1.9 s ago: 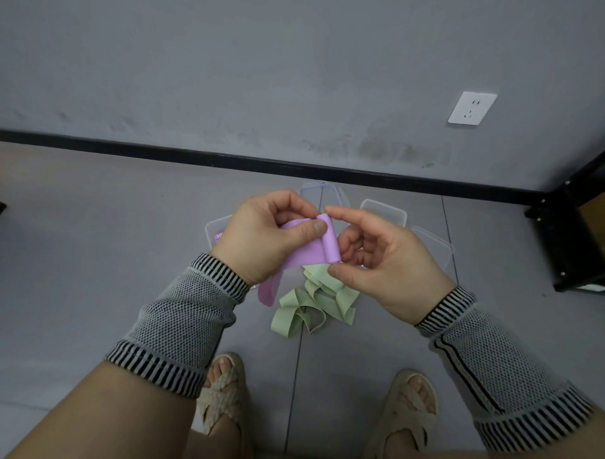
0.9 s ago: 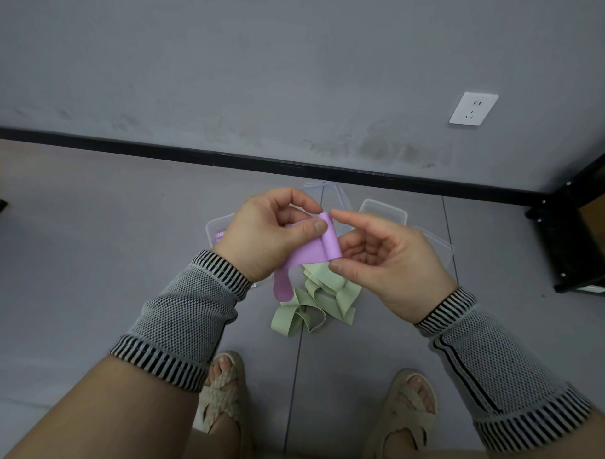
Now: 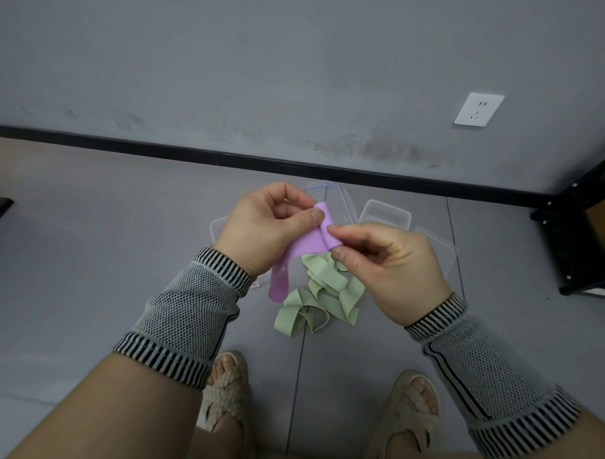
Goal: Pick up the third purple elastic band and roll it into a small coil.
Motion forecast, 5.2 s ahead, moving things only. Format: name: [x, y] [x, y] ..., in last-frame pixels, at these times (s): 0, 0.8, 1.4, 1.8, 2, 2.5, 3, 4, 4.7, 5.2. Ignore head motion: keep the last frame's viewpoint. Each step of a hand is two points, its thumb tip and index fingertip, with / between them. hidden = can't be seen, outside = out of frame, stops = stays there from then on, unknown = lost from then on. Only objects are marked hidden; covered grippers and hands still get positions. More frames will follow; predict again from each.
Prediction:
purple elastic band: [316, 236] [327, 251] [324, 244] [323, 247] [321, 245] [334, 244] [343, 234] [341, 239] [359, 233] [355, 235]
left hand: [321, 214]/[316, 211] [331, 232]/[318, 223] [324, 225]/[320, 217] [329, 228]/[324, 221] [325, 226]/[321, 217] [331, 226]/[331, 216] [327, 217]/[325, 210] [331, 212]/[331, 216] [343, 236]/[342, 230] [334, 231]/[335, 235]
right hand: [331, 249]/[327, 221] [333, 268]/[327, 224] [330, 263]/[334, 206] [324, 266]/[329, 210] [332, 258]/[334, 218] [342, 239]/[346, 228] [348, 226]/[364, 201] [359, 218]/[359, 212] [377, 209]/[372, 212] [374, 212]/[370, 217]

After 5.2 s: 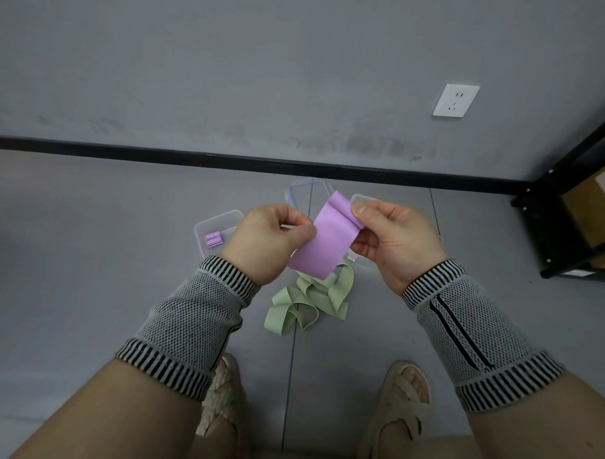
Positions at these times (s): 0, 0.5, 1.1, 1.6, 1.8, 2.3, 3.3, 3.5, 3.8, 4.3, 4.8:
purple elastic band: [332, 230] [335, 226] [329, 228] [326, 228] [323, 230] [316, 231] [325, 215] [325, 218] [328, 221] [323, 212] [317, 213]
left hand: [312, 227]/[312, 231] [316, 226]/[311, 231] [318, 229]/[309, 229] [311, 224]/[307, 226] [310, 225]/[306, 224] [311, 210]/[308, 205] [306, 207]/[302, 188] [305, 205]/[298, 182] [312, 207]/[305, 183] [308, 202]/[300, 178] [302, 201]/[293, 178]
right hand: [350, 206]/[346, 211] [354, 204]/[350, 207] [343, 208]/[344, 204] [334, 218]/[343, 208] [329, 224]/[334, 210] [326, 224]/[325, 215] [343, 213]/[342, 197] [343, 220]/[338, 209] [336, 224]/[345, 212] [331, 207]/[355, 213] [332, 218]/[343, 204]

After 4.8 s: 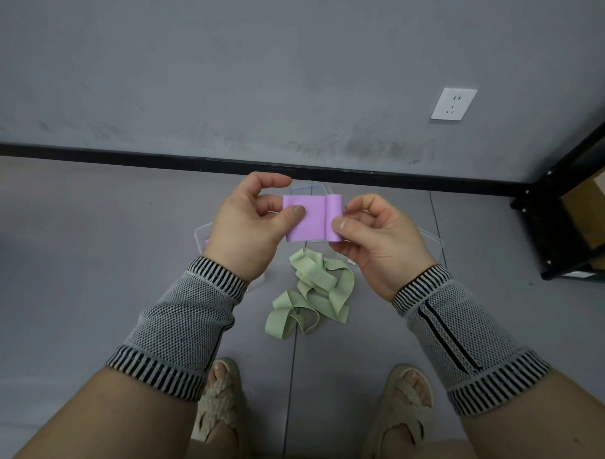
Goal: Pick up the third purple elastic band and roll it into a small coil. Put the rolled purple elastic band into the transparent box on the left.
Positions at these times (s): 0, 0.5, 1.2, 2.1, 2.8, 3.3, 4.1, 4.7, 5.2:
purple elastic band: [317, 218] [323, 223] [320, 227] [324, 218] [326, 209] [326, 216] [262, 207] [208, 231] [212, 248]
left hand: [302, 206]/[293, 183] [314, 215]/[306, 190] [315, 210]/[307, 193] [312, 216]/[312, 207] [317, 213]/[308, 204] [323, 218]/[312, 215] [245, 207]/[247, 200] [202, 238]/[199, 229] [204, 249]/[202, 242]
right hand: [331, 223]/[342, 208] [318, 232]/[331, 215] [321, 224]/[325, 214] [335, 212]/[332, 213] [352, 199]/[347, 202] [341, 207]/[342, 214] [276, 198]/[278, 199] [214, 228]/[215, 225] [217, 245]/[219, 243]

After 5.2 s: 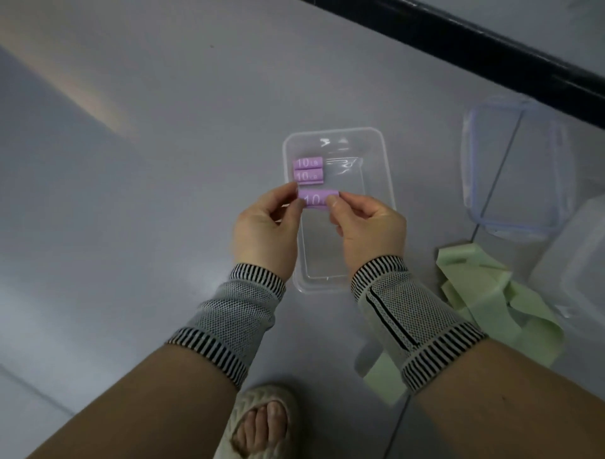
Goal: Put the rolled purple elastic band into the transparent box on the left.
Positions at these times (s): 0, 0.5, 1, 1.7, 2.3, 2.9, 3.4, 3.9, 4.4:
purple elastic band: [318, 199] [308, 196] [309, 189] stops
left hand: [302, 197]/[302, 179] [294, 207]/[282, 175] [294, 208]/[283, 177] [294, 208]/[282, 176] [293, 208]/[282, 176] [293, 208]/[282, 177] [295, 208]/[283, 176] [297, 209]/[283, 177] [302, 217]/[284, 176]
right hand: [329, 197]/[333, 191] [318, 190]/[321, 189] [322, 182]/[324, 183] [316, 184]/[323, 184] [317, 184]/[326, 183] [315, 186]/[322, 178] [312, 185]/[320, 182] [310, 185]/[326, 171] [319, 193]/[339, 167]

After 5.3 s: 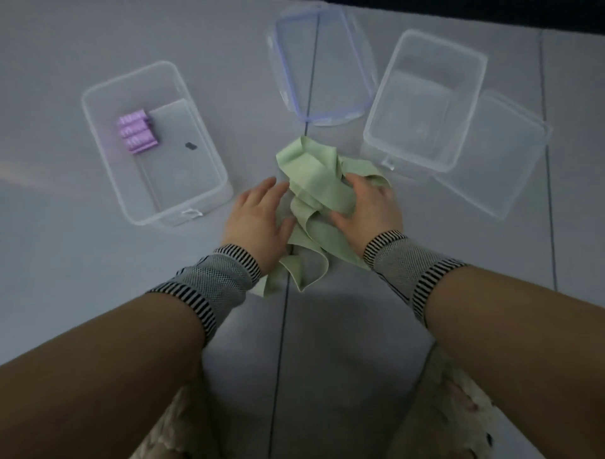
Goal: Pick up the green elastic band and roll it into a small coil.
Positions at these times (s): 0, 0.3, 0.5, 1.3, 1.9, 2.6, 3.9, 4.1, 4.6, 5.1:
green elastic band: [317, 178] [317, 175] [324, 177] [369, 181] hidden hidden hidden hidden hidden hidden
left hand: [293, 213]/[285, 177] [310, 212]/[306, 174] [303, 214]/[299, 175] unknown
right hand: [325, 209]/[344, 174] [335, 210]/[344, 175] [347, 202]/[351, 178] unknown

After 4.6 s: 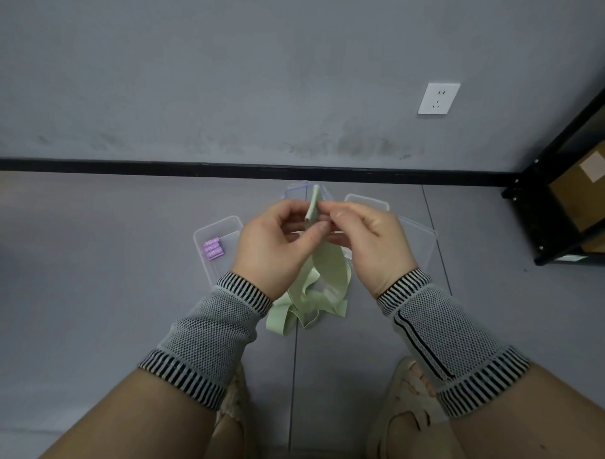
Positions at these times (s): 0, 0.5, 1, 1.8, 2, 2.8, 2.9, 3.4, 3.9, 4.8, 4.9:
green elastic band: [321, 251] [311, 258] [337, 241] [330, 236] [316, 241] [323, 238] [319, 242] [308, 221] [306, 217] [321, 209] [321, 206]
left hand: [327, 221]/[324, 212] [304, 213]/[311, 209] [319, 234]/[338, 226] [313, 227]/[324, 223] [294, 213]/[304, 205] [302, 218]/[318, 207] [298, 214]/[312, 201] [285, 203]/[298, 181] [288, 205]/[290, 173] [289, 218]/[285, 181] [287, 217]/[285, 179]
right hand: [327, 208]/[315, 205] [318, 219]/[319, 219] [350, 194]/[352, 196] [334, 210]/[337, 187] [317, 229]/[317, 191] [327, 212]/[335, 201] [327, 216]/[334, 204] [308, 219]/[337, 222] [316, 212]/[338, 245] [361, 207]/[361, 188] [354, 212]/[358, 191]

